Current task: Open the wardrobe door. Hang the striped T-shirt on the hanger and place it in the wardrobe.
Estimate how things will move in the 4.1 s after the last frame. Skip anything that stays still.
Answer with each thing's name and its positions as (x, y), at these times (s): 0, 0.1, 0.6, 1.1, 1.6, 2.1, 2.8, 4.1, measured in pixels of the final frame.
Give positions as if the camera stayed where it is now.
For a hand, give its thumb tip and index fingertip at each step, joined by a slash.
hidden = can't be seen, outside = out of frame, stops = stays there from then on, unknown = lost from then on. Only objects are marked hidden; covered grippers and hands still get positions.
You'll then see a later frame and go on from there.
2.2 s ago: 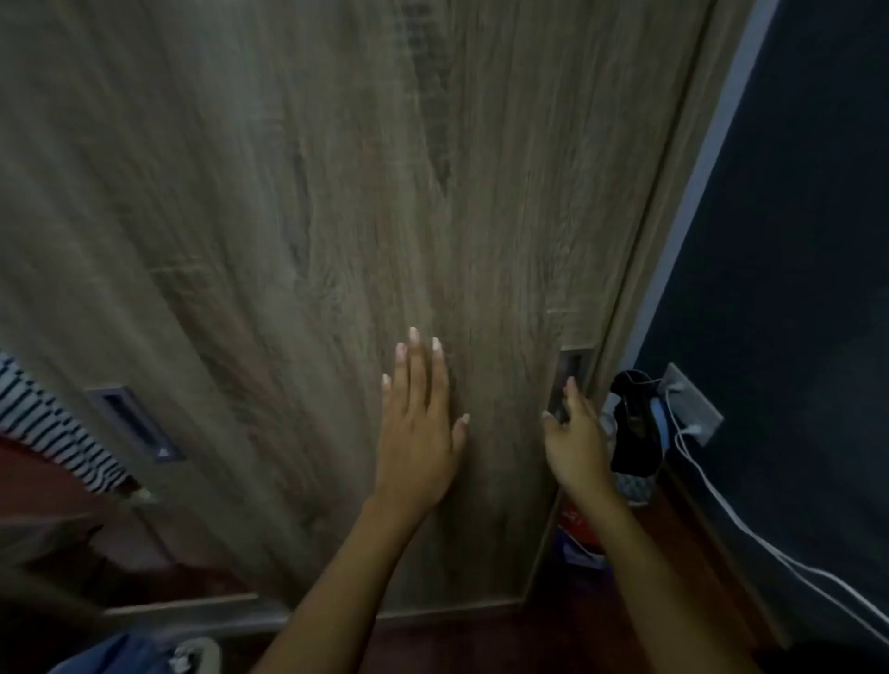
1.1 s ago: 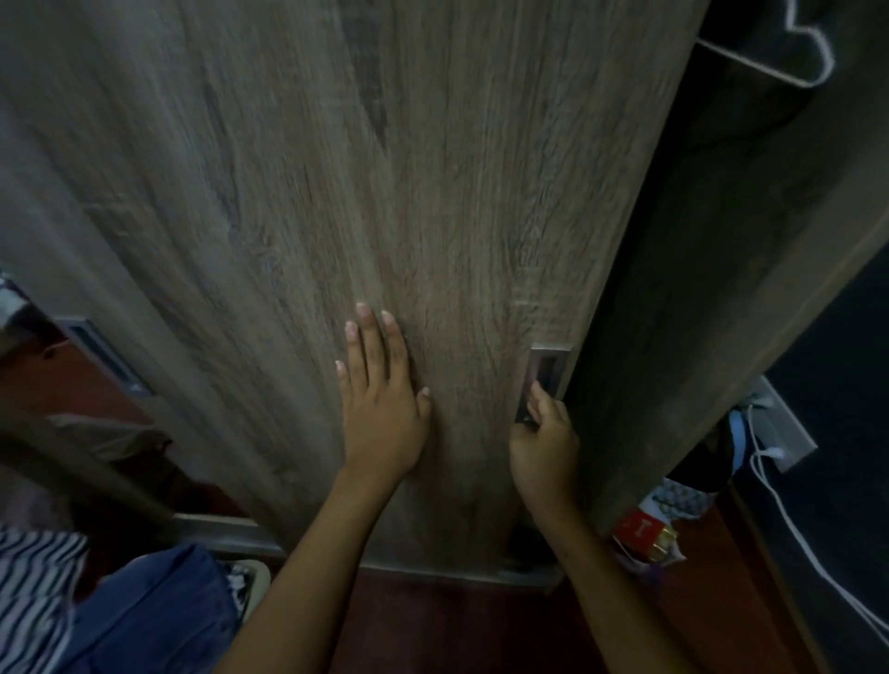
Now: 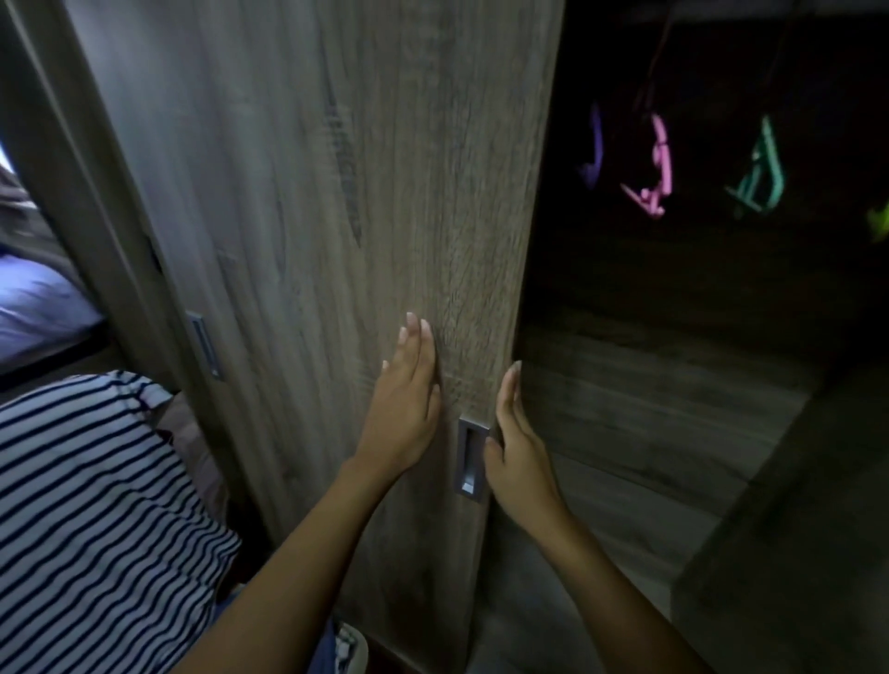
wooden sliding wardrobe door: (340, 292) (333, 288) (306, 280) (313, 281) (200, 316) stops
left hand: (436, 383)/(419, 322) (421, 381)/(404, 317) (368, 370)/(354, 305) (346, 373)/(336, 308) outside/(30, 449) outside outside outside
right hand: (489, 433)/(521, 366) (476, 432)/(505, 360) (419, 414)/(441, 337) (404, 413)/(435, 350) (137, 440)/(134, 435) outside outside outside/(4, 449)

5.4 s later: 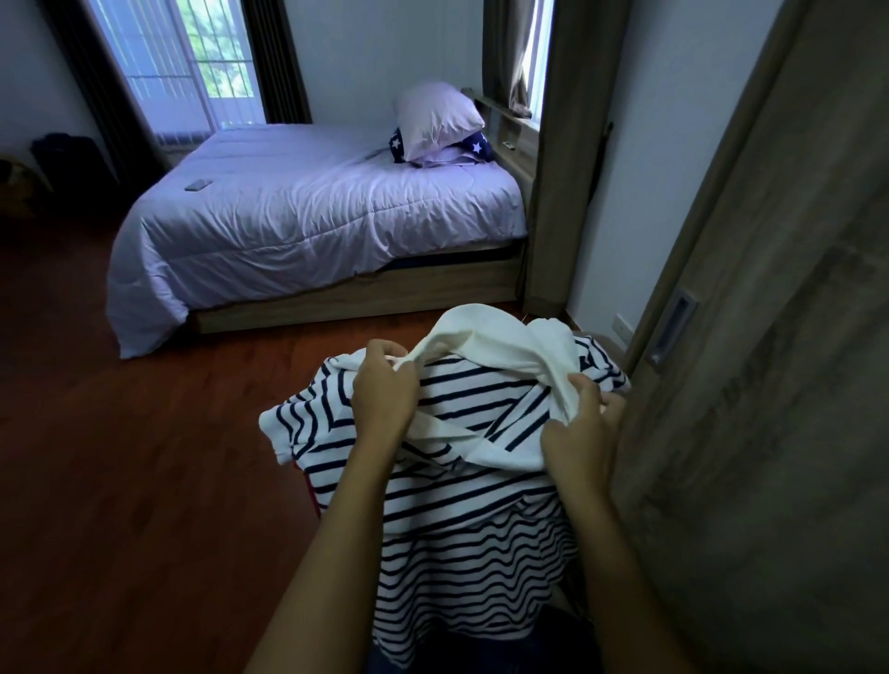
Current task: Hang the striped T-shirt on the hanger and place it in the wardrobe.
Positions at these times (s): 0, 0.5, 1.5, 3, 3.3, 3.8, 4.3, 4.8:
striped polo T-shirt: (458, 493) (467, 496) outside hidden hidden hidden outside outside
left hand: (409, 361)/(406, 354) (375, 346)/(382, 359) (645, 420)/(516, 476) unknown
right hand: (560, 422)/(571, 375) (587, 340)/(579, 345) unknown

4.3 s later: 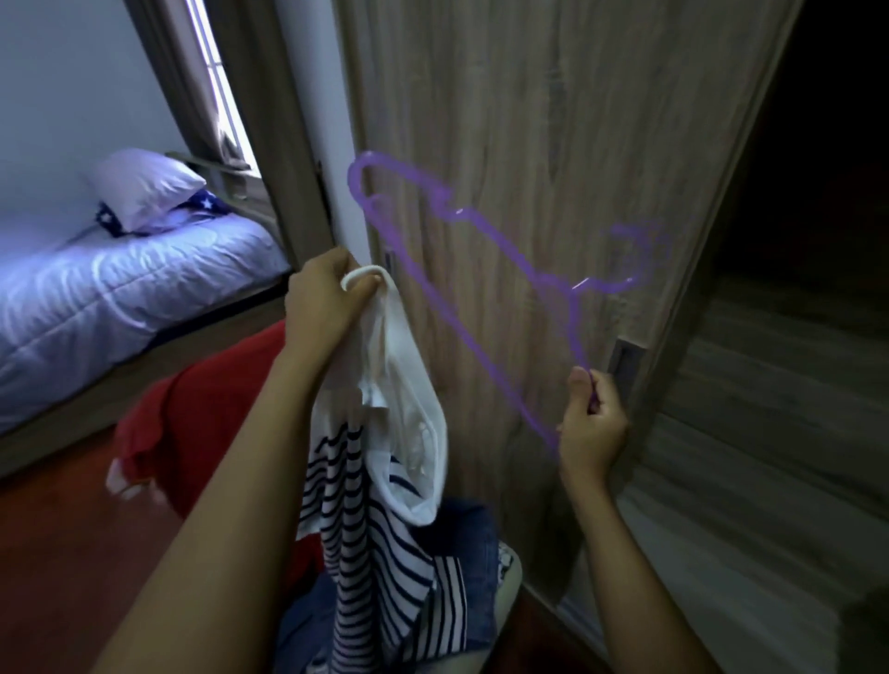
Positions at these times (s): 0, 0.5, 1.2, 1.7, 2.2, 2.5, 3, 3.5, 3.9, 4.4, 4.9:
striped polo T-shirt: (375, 486) (363, 496) (397, 470) (378, 436) (385, 445) (390, 439) (371, 440) stops
purple plastic hanger: (507, 285) (488, 377) (448, 325) (475, 323) (464, 308) (459, 302) (462, 308) (467, 311) (468, 314) (467, 307) (472, 317)
left hand: (374, 278)/(352, 293) (346, 292)/(328, 302) (410, 267)/(390, 273) (325, 274)/(291, 258) (378, 334)/(364, 320) (428, 341)/(420, 336) (285, 286)/(285, 256) (290, 297)/(304, 298) (274, 271)/(256, 265) (317, 354)/(294, 341) (236, 278)/(239, 292)
right hand: (585, 370)/(568, 379) (578, 404)/(577, 428) (510, 354)/(510, 376) (521, 361)/(516, 381) (513, 341)/(510, 362) (501, 338)/(505, 361) (514, 339)/(513, 355) (527, 337)/(523, 354) (529, 339)/(526, 356) (527, 335)/(523, 352) (530, 342)/(525, 358)

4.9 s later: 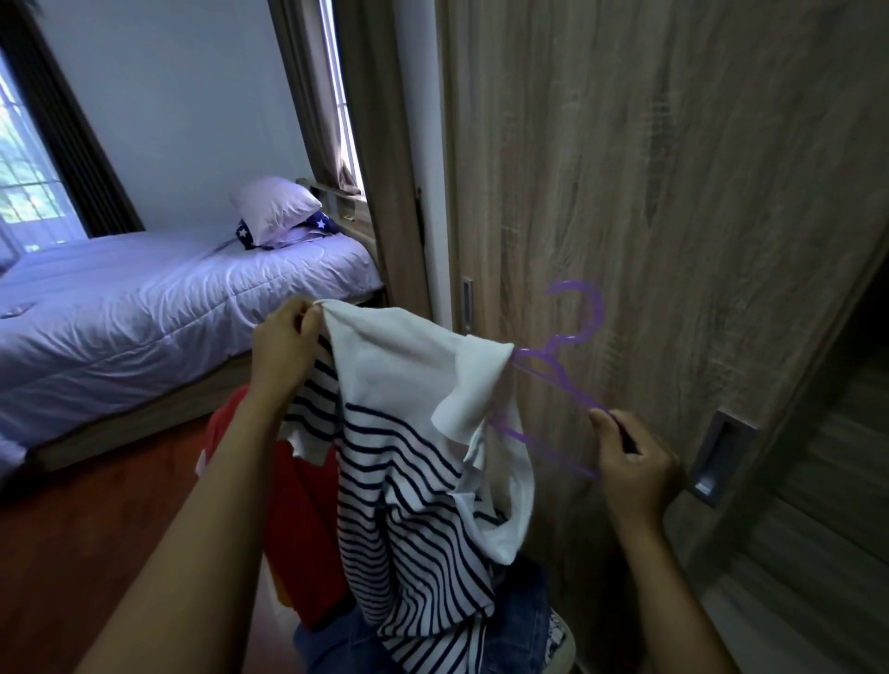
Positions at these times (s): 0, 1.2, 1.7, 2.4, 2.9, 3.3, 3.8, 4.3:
striped polo T-shirt: (417, 486) (415, 499) (406, 501) (437, 510) (438, 510) (447, 510) stops
purple plastic hanger: (539, 367) (472, 334) (449, 327) (450, 362) (438, 355) (452, 352) (471, 337) (457, 329)
left hand: (313, 305)/(314, 317) (430, 338)/(420, 336) (395, 338)/(398, 331) (390, 370)/(402, 362) (381, 360)/(389, 347) (387, 348)/(396, 335) (361, 356)/(366, 342) (363, 345)/(366, 325)
right hand: (603, 406)/(597, 419) (574, 374)/(593, 351) (533, 462)/(528, 466) (545, 363)/(555, 379) (535, 379)/(524, 368) (522, 366)/(514, 366) (548, 356)/(535, 356) (593, 345)/(574, 338)

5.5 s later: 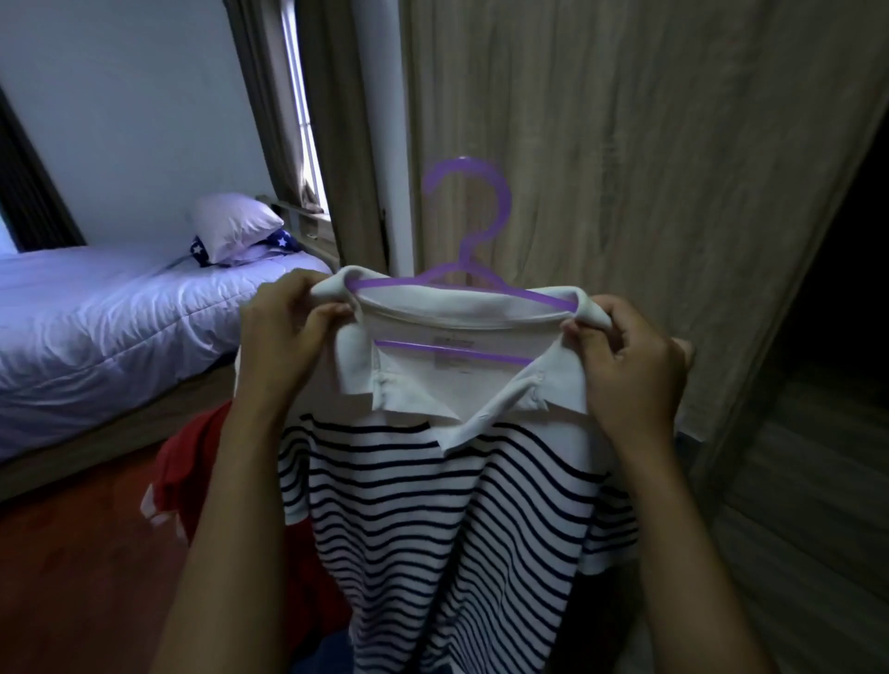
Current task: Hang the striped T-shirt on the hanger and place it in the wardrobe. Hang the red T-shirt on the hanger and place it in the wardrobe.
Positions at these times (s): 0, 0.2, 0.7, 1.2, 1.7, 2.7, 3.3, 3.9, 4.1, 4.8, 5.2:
striped polo T-shirt: (451, 500) (490, 464) (698, 589) outside outside outside outside (790, 373) (790, 373) hidden hidden
purple plastic hanger: (463, 282) (497, 214) (742, 332) outside outside hidden hidden hidden hidden hidden hidden
red polo T-shirt: (192, 472) (192, 472) (192, 472) (192, 472) (192, 472) (192, 472) (192, 472) (192, 472) (192, 472) (311, 452) (303, 459)
left hand: (341, 293)/(336, 281) (374, 236)/(369, 231) (600, 313)/(593, 326) (786, 450)/(794, 441) (731, 307)/(739, 268) (851, 80)/outside (839, 95)/outside (529, 246)/(541, 223) (418, 324)/(431, 311) (207, 417)/(194, 411) (197, 421)/(188, 426)
right hand: (577, 309)/(578, 310) (636, 241)/(636, 240) outside outside outside outside outside (699, 255)/(689, 245) (558, 319)/(548, 308) (360, 361)/(352, 367) (343, 377)/(334, 381)

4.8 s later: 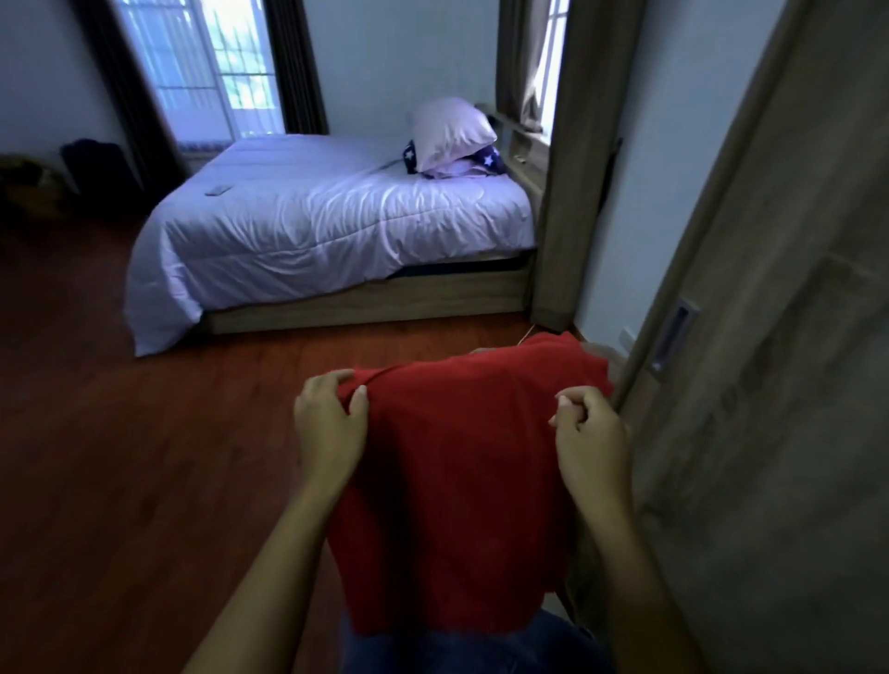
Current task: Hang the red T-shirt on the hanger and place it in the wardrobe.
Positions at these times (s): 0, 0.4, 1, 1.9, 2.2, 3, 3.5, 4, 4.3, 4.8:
red polo T-shirt: (458, 486) (445, 478) (446, 456) (449, 478) (456, 473) (458, 480) (461, 454) (468, 485) (476, 484) (467, 517)
left hand: (358, 389)/(347, 374) (349, 382)/(340, 382) (372, 349)/(379, 349) (392, 350)/(384, 372) (422, 347)/(379, 353) (401, 392)/(386, 359) (365, 351)/(367, 344) (396, 350)/(401, 364) (412, 380)/(396, 381) (356, 275)/(366, 286)
right hand: (564, 393)/(548, 396) (527, 393)/(513, 395) (526, 397)/(512, 398) (464, 349)/(480, 366) (489, 338)/(482, 347) (468, 354)/(491, 338) (570, 316)/(568, 320) (512, 371)/(524, 357) (589, 335)/(598, 332) (775, 284)/(770, 230)

